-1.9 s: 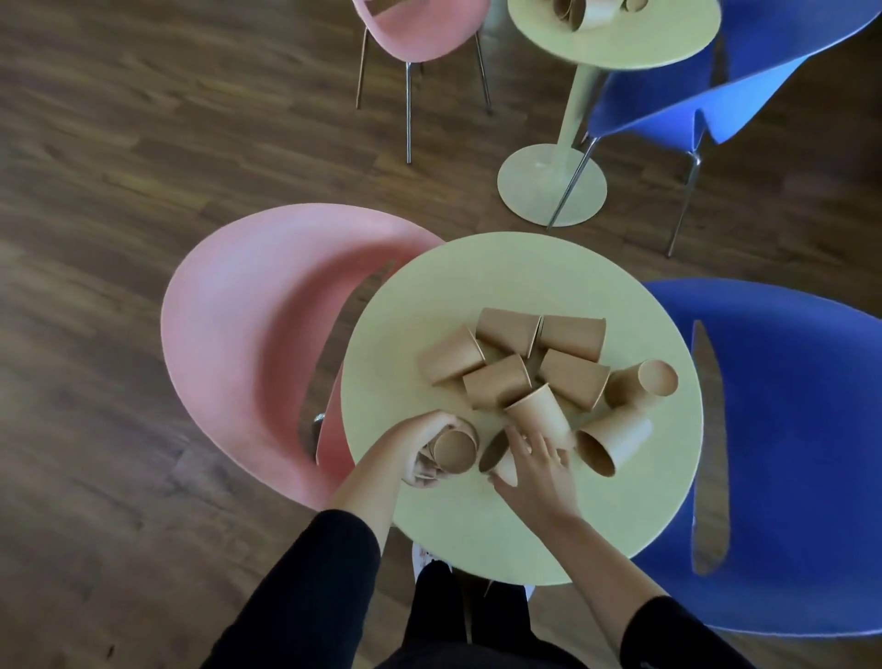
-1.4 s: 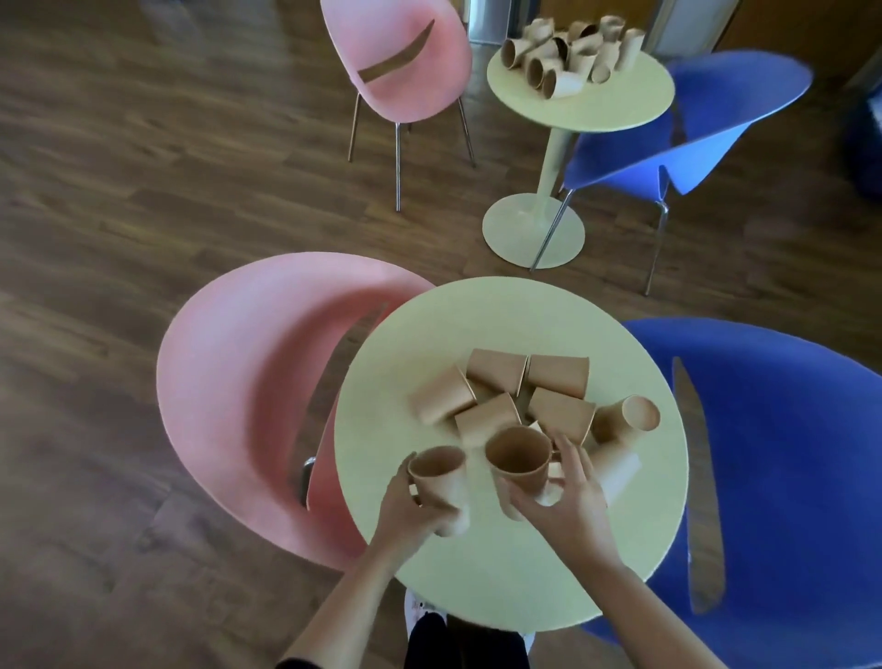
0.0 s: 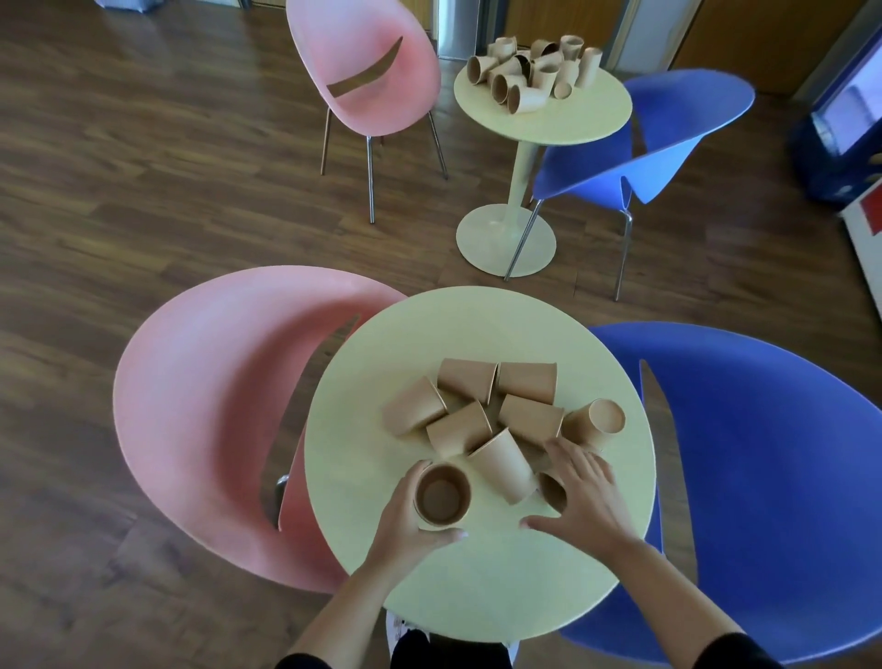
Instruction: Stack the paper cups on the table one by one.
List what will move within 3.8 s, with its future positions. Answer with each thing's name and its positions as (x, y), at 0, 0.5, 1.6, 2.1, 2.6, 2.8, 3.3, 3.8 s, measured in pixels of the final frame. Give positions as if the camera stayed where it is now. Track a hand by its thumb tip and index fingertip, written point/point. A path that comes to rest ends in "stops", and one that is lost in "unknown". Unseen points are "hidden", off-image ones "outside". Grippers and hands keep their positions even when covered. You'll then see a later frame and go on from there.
brown paper cup: (441, 508) (472, 517) (465, 519) (464, 517) (443, 505) (428, 501) (432, 500) (451, 498)
brown paper cup: (442, 495) (474, 503) hidden hidden hidden hidden hidden hidden
brown paper cup: (564, 484) (568, 486) (482, 486) (470, 501) (447, 493) (432, 487) (437, 487) (453, 490)
brown paper cup: (503, 465) (503, 465) (503, 465) (503, 465) (497, 455) (492, 457) (511, 461) (470, 448)
left hand: (470, 538)/(435, 465) (500, 546)/(466, 473) (495, 542)/(468, 482) (495, 537)/(460, 476) (472, 535)/(443, 474) (453, 528)/(425, 469) (456, 529)/(429, 467) (475, 535)/(452, 469)
right hand: (518, 522)/(545, 436) (578, 556)/(550, 484) (485, 529)/(500, 455) (475, 525)/(491, 464) (483, 462)/(517, 431) (481, 466)/(515, 433) (502, 476)/(533, 450) (460, 488)/(495, 419)

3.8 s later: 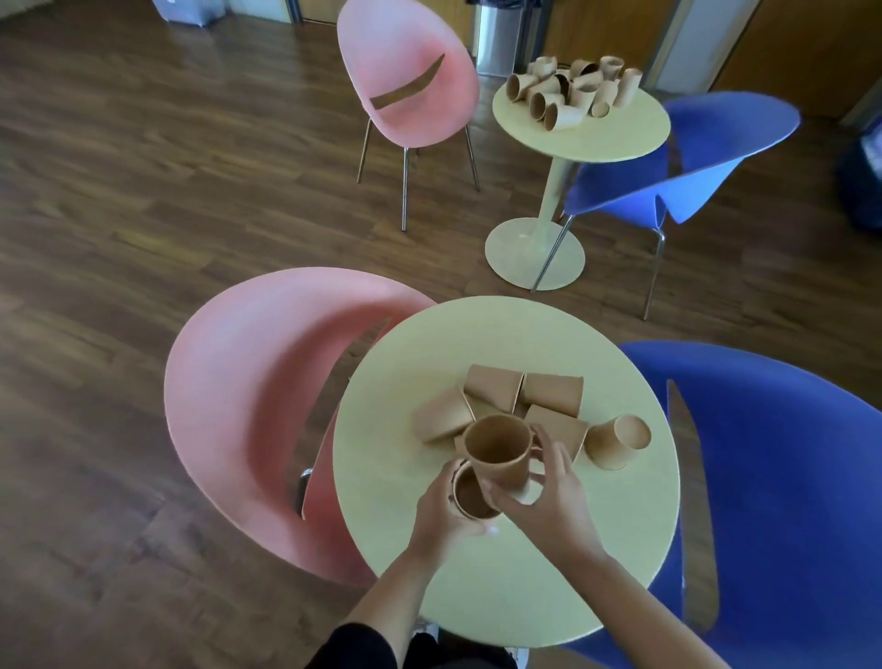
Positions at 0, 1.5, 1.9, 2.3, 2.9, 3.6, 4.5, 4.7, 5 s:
brown paper cup: (474, 499) (519, 499) (531, 497) (530, 498) (512, 507) (503, 517) (479, 513) (454, 513) (425, 505)
brown paper cup: (499, 450) (523, 486) (535, 484) (535, 485) (517, 496) hidden hidden hidden hidden
brown paper cup: (617, 440) (613, 442) (603, 444) (611, 445) (565, 412) (502, 487) (477, 500) (455, 499) (425, 491)
brown paper cup: (462, 446) (462, 446) (462, 446) (462, 446) (462, 446) (462, 446) (462, 446) (462, 446) (488, 463)
left hand: (496, 537)/(477, 471) (548, 531)/(517, 473) (561, 524)/(530, 472) (560, 527)/(530, 471) (540, 541)/(510, 476) (528, 541)/(504, 495) (508, 548)/(479, 488) (487, 544)/(453, 485) (456, 531)/(418, 475)
right hand: (486, 488)/(524, 424) (598, 417)/(609, 394) (615, 456)/(607, 427) (626, 437)/(616, 418) (572, 436)/(591, 405) (509, 529)/(512, 451) (522, 472)/(519, 424) (514, 495)/(508, 425) (520, 477)/(506, 433)

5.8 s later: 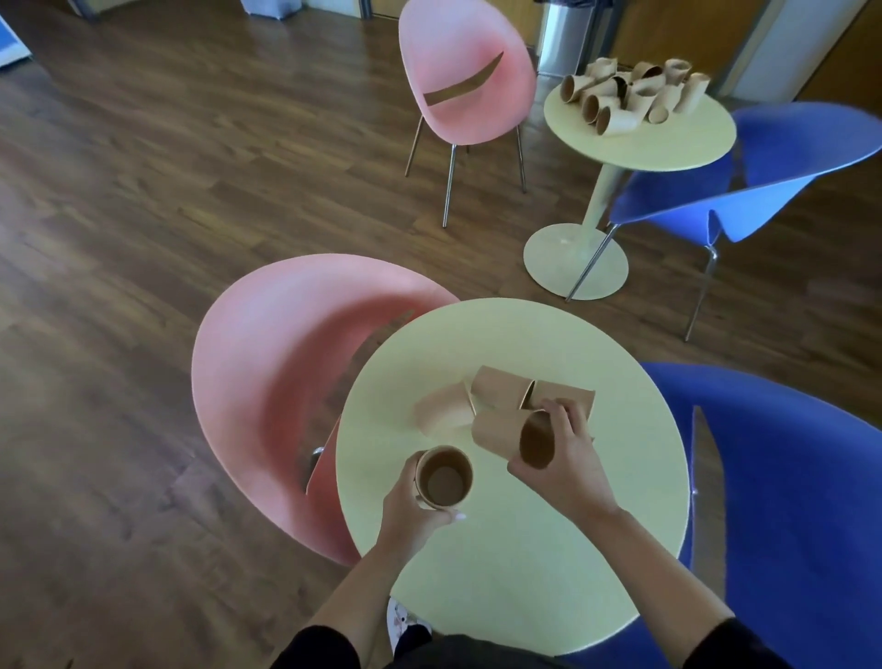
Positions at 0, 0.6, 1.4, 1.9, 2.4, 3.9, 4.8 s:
brown paper cup: (440, 490) (451, 495) (443, 498) (454, 489) (482, 472) (484, 471) (473, 474)
brown paper cup: (513, 435) (488, 468) (453, 478) (464, 469) (490, 455) (491, 455) (473, 454)
brown paper cup: (563, 444) (563, 444) (563, 444) (563, 444) (563, 433) (555, 415) (494, 448)
left hand: (466, 522)/(442, 464) (479, 518)/(458, 462) (466, 513)/(450, 462) (481, 512)/(460, 459) (510, 500)/(481, 447) (510, 500)/(485, 448) (499, 494)/(483, 445)
right hand: (515, 461)/(535, 408) (479, 490)/(492, 423) (436, 494)/(446, 438) (462, 462)/(465, 420) (516, 453)/(537, 419) (555, 466)/(563, 410) (482, 469)/(482, 415)

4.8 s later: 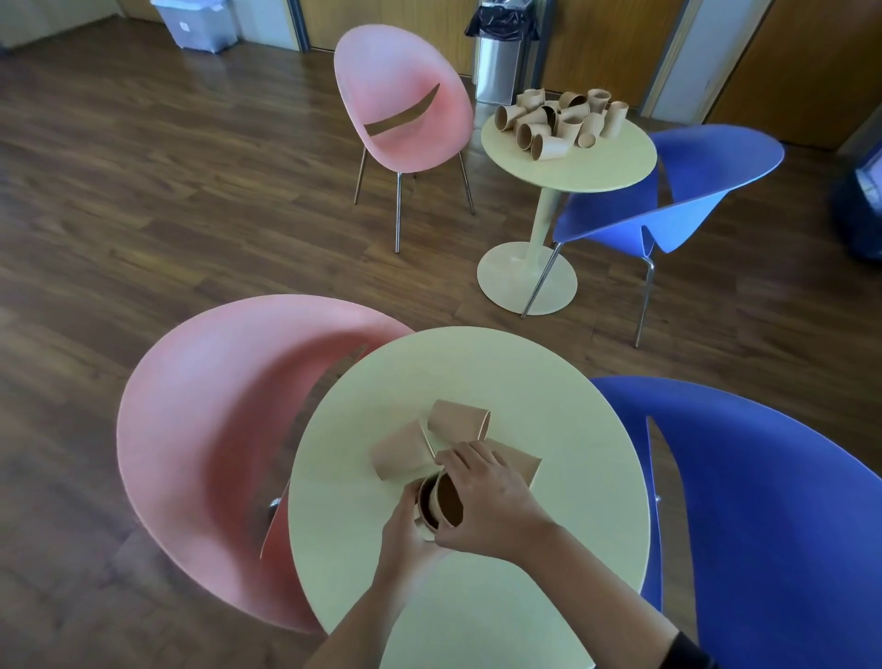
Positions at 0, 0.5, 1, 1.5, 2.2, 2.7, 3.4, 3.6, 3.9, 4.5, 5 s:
brown paper cup: (433, 521) (429, 525) (440, 520) (444, 519) (437, 525) (433, 523) (432, 523) (429, 523) (425, 523) (377, 513) (374, 507)
brown paper cup: (514, 462) (514, 462) (514, 462) (508, 450) (441, 493) (436, 516) (462, 506) (459, 502) (440, 499) (341, 471) (310, 455)
left hand: (461, 540)/(442, 489) (457, 535)/(440, 484) (470, 544)/(441, 493) (480, 543)/(438, 486) (469, 543)/(436, 493) (459, 538)/(439, 504) (459, 539)/(439, 494) (455, 535)/(440, 491) (453, 540)/(429, 492) (406, 525)/(372, 486) (403, 521)/(370, 478)
right hand: (438, 520)/(435, 460) (417, 517)/(427, 455) (527, 484)/(545, 430) (532, 495)/(541, 456) (456, 497)/(467, 427) (428, 514)/(436, 448) (432, 520)/(434, 461) (431, 521)/(434, 464) (428, 490)/(427, 452) (437, 450)/(406, 405) (433, 447)/(409, 415)

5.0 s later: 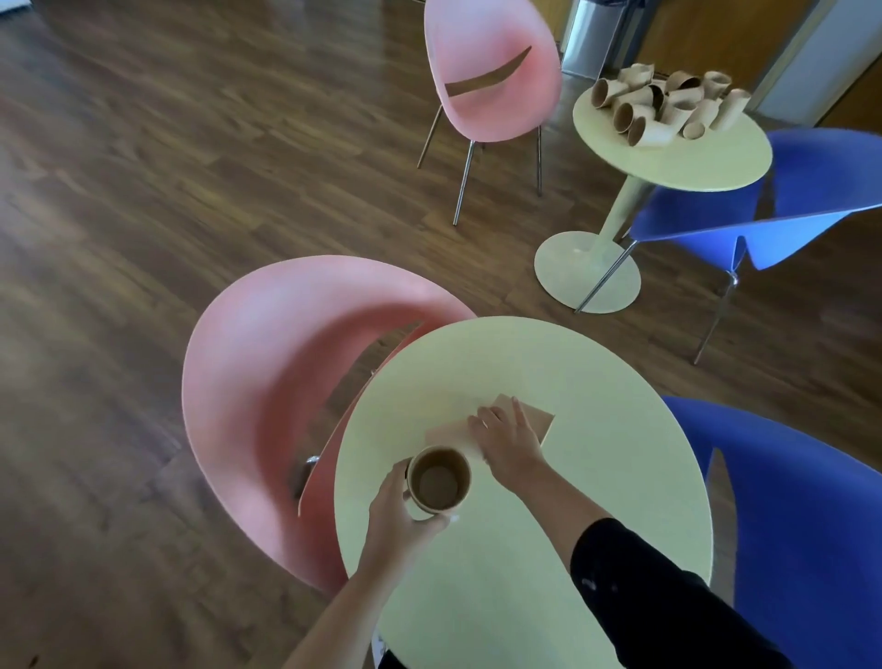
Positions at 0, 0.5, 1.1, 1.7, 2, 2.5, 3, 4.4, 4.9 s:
brown paper cup: (431, 501) (431, 502) (466, 521) (461, 521) (470, 515) (473, 514) (472, 516) (565, 525) (602, 567)
brown paper cup: (438, 479) (438, 480) (465, 502) hidden hidden hidden hidden hidden hidden
brown paper cup: (455, 436) (467, 415) (490, 469) (469, 488) (476, 487) (476, 490) (471, 494) hidden hidden
brown paper cup: (529, 419) (529, 419) (529, 419) (529, 419) (529, 419) (521, 444) (518, 456) (572, 501) (589, 519)
left hand: (460, 522)/(429, 469) (461, 523)/(429, 470) (495, 540)/(467, 484) (478, 527)/(468, 478) (494, 539)/(469, 483) (494, 537)/(467, 482) (495, 540)/(463, 487) (581, 548)/(542, 451) (598, 198)/(560, 87)
right hand: (492, 446)/(471, 407) (481, 442)/(482, 396) (480, 482)/(481, 428) (453, 516)/(450, 462) (519, 442)/(532, 406) (525, 461)/(551, 429) (504, 479)/(516, 402) (542, 508)/(561, 440) (707, 196)/(778, 121)

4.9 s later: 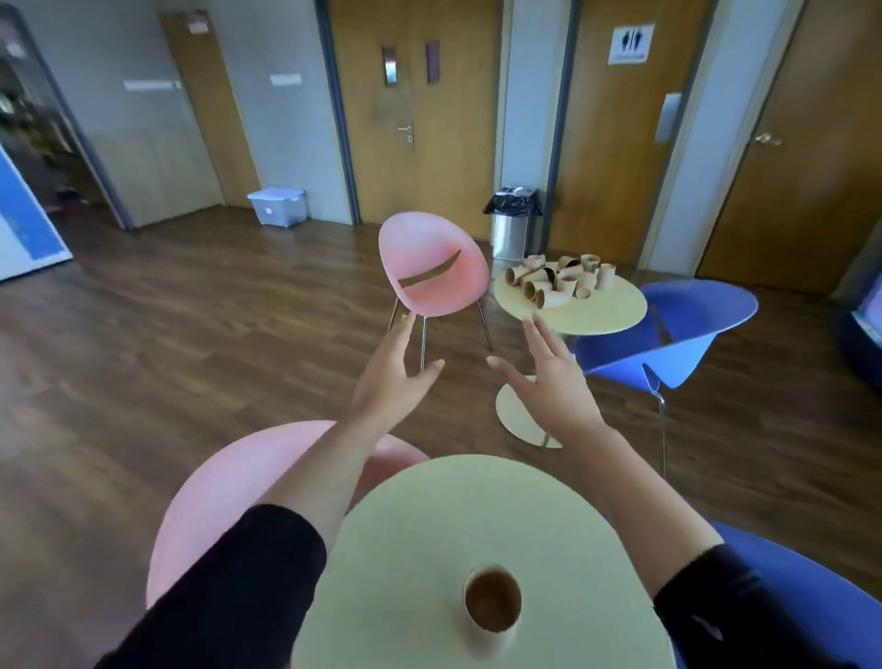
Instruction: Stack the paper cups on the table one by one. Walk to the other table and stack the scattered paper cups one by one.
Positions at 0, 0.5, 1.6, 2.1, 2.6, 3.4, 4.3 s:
left hand: (443, 360)/(412, 307) (288, 288)/(226, 235) outside outside (63, 228)/(55, 211) (365, 216)/(369, 203) (533, 192)/(536, 181)
right hand: (492, 353)/(526, 311) (380, 305)/(412, 256) outside outside (83, 242)/(116, 226) (362, 226)/(388, 220) (534, 206)/(553, 202)

